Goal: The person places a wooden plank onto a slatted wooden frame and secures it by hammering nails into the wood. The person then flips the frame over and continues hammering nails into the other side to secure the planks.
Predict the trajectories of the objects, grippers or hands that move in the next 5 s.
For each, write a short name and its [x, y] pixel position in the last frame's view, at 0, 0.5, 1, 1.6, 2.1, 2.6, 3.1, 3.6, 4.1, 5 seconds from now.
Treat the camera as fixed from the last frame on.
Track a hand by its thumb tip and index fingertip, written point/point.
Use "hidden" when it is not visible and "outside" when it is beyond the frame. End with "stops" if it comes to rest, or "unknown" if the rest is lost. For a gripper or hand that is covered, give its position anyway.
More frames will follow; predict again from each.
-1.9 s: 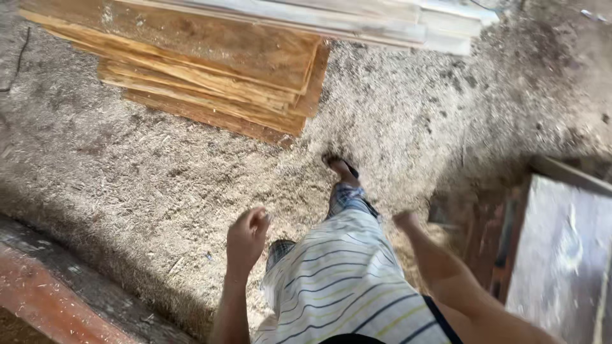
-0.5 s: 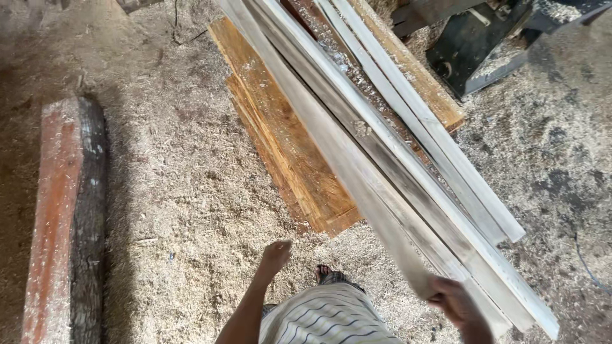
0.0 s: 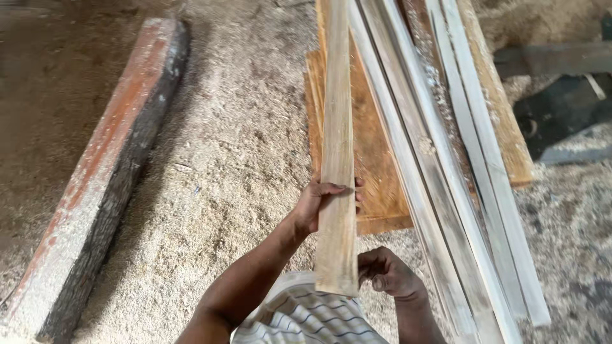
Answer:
long tan wooden plank: [338, 143] [235, 176] [158, 214] [80, 238] outside outside outside outside outside outside
left hand: [342, 185]/[346, 169] [207, 289]/[215, 247] outside/[77, 342] outside outside outside outside outside outside outside
right hand: [373, 280]/[346, 263] [288, 127]/[279, 141] [215, 155]/[205, 160] outside outside outside outside outside outside outside

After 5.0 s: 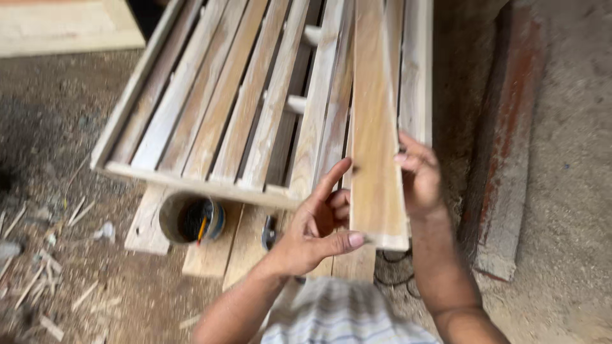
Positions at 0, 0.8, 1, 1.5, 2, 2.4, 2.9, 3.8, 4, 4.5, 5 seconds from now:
long tan wooden plank: [373, 110] [317, 22] [315, 9] [296, 115] [292, 164] [291, 166] [291, 165] [291, 162] [291, 165] [291, 158] [289, 157]
whitish wooden slat: [275, 96] [275, 96] [275, 96] [275, 96] [253, 123] [255, 135] [258, 135] [261, 143] [260, 148] [263, 154] [263, 154]
left hand: [351, 241]/[340, 174] [314, 171]/[296, 155] [307, 155]/[298, 141] [299, 177]/[274, 156] [275, 190]/[250, 179] [271, 193]/[251, 188] [268, 194]/[249, 187] [275, 201]/[264, 189] [275, 201]/[268, 194] [290, 204]/[269, 189] [292, 204]/[269, 191]
right hand: [398, 163]/[375, 133] [311, 105]/[326, 103] [305, 88]/[319, 87] [281, 136]/[309, 119] [284, 157]/[311, 133] [283, 155]/[304, 132] [283, 154]/[303, 131] [294, 189]/[304, 164] [293, 194]/[299, 169] [288, 180]/[300, 159] [292, 174]/[299, 156]

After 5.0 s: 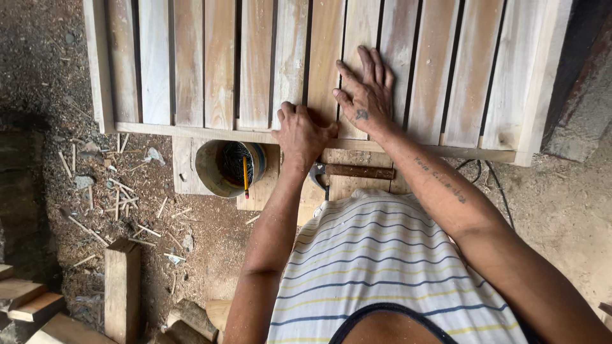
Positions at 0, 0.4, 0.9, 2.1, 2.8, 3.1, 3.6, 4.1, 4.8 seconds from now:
long tan wooden plank: [325, 62] [325, 73] [323, 68] [378, 130] stops
claw hammer: [348, 171] [348, 171] [348, 171] [348, 171] [348, 171] [348, 171] [348, 171] [344, 173] [412, 205]
small bunch of nails: hidden hidden hidden hidden [348, 205] [399, 212] [421, 212] [524, 208] [455, 125]
left hand: [337, 129]/[305, 114] [343, 121]/[305, 109] [317, 134]/[290, 121] [238, 163]/[232, 169] [332, 199]/[334, 196] [397, 224]/[394, 212] [388, 197]/[381, 189] [340, 171]/[320, 177] [423, 213]/[386, 201]
right hand: [332, 89]/[339, 59] [328, 91]/[336, 59] [331, 97]/[340, 64] [421, 181]/[421, 177] [380, 212]/[377, 190] [408, 220]/[394, 202] [424, 221]/[416, 214] [533, 195]/[523, 196] [456, 123]/[455, 130]

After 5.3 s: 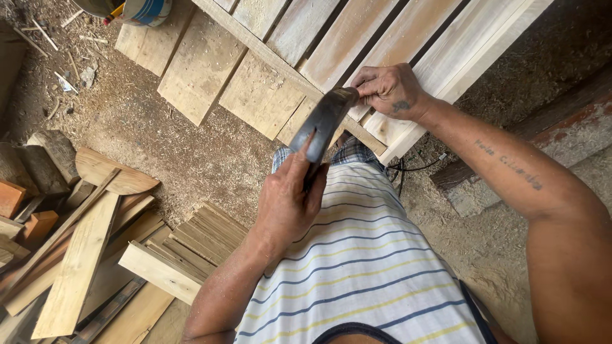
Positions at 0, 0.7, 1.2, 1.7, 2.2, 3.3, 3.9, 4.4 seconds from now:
claw hammer: [316, 139] [305, 140] [286, 160] [294, 153] [334, 126] [319, 130] [326, 123] [344, 142]
left hand: [325, 169]/[314, 127] [314, 170]/[301, 130] [296, 184]/[285, 160] [305, 180]/[289, 146] [325, 171]/[323, 131] [322, 158]/[314, 138] [321, 159]/[313, 143] [320, 163]/[312, 145]
right hand: [355, 96]/[352, 101] [370, 120]/[360, 74] [376, 119]/[369, 59] [377, 119]/[368, 60] [374, 120]/[367, 61] [369, 113]/[361, 58] [386, 29]/[378, 25] [376, 21]/[375, 35]

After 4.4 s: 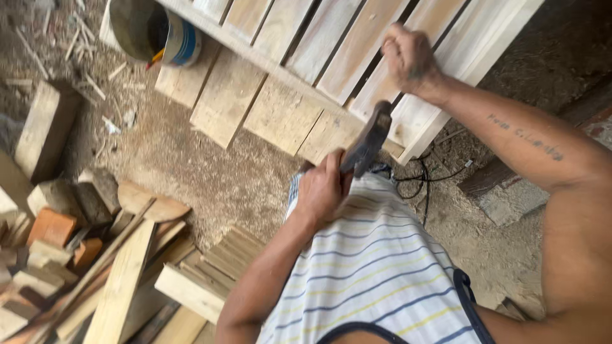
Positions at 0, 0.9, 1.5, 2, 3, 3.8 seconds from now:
claw hammer: [363, 148] [302, 124] [318, 125] [303, 125] [275, 150] [301, 136]
left hand: [342, 170]/[334, 154] [312, 154]/[301, 149] [321, 145]/[306, 130] [309, 156]/[299, 149] [287, 170]/[281, 173] [313, 145]/[308, 136]
right hand: [383, 36]/[384, 49] [338, 86]/[336, 89] [348, 82]/[358, 92] [362, 102]/[350, 50] [365, 104]/[351, 51] [359, 100]/[348, 52]

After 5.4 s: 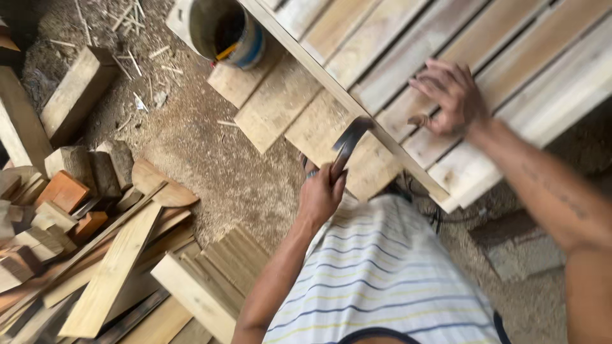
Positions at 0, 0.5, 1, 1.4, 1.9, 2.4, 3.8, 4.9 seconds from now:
claw hammer: [346, 150] [268, 138] [273, 138] [262, 130] [184, 85] outside [139, 5] outside
left hand: [332, 170]/[324, 164] [270, 158]/[265, 158] [264, 156]/[261, 156] [249, 151]/[245, 151] [184, 108]/[181, 118] outside [150, 24]/[144, 14] outside
right hand: [402, 125]/[407, 88] [222, 34]/[220, 33] [232, 45]/[231, 44] [202, 28]/[205, 25] outside outside outside outside

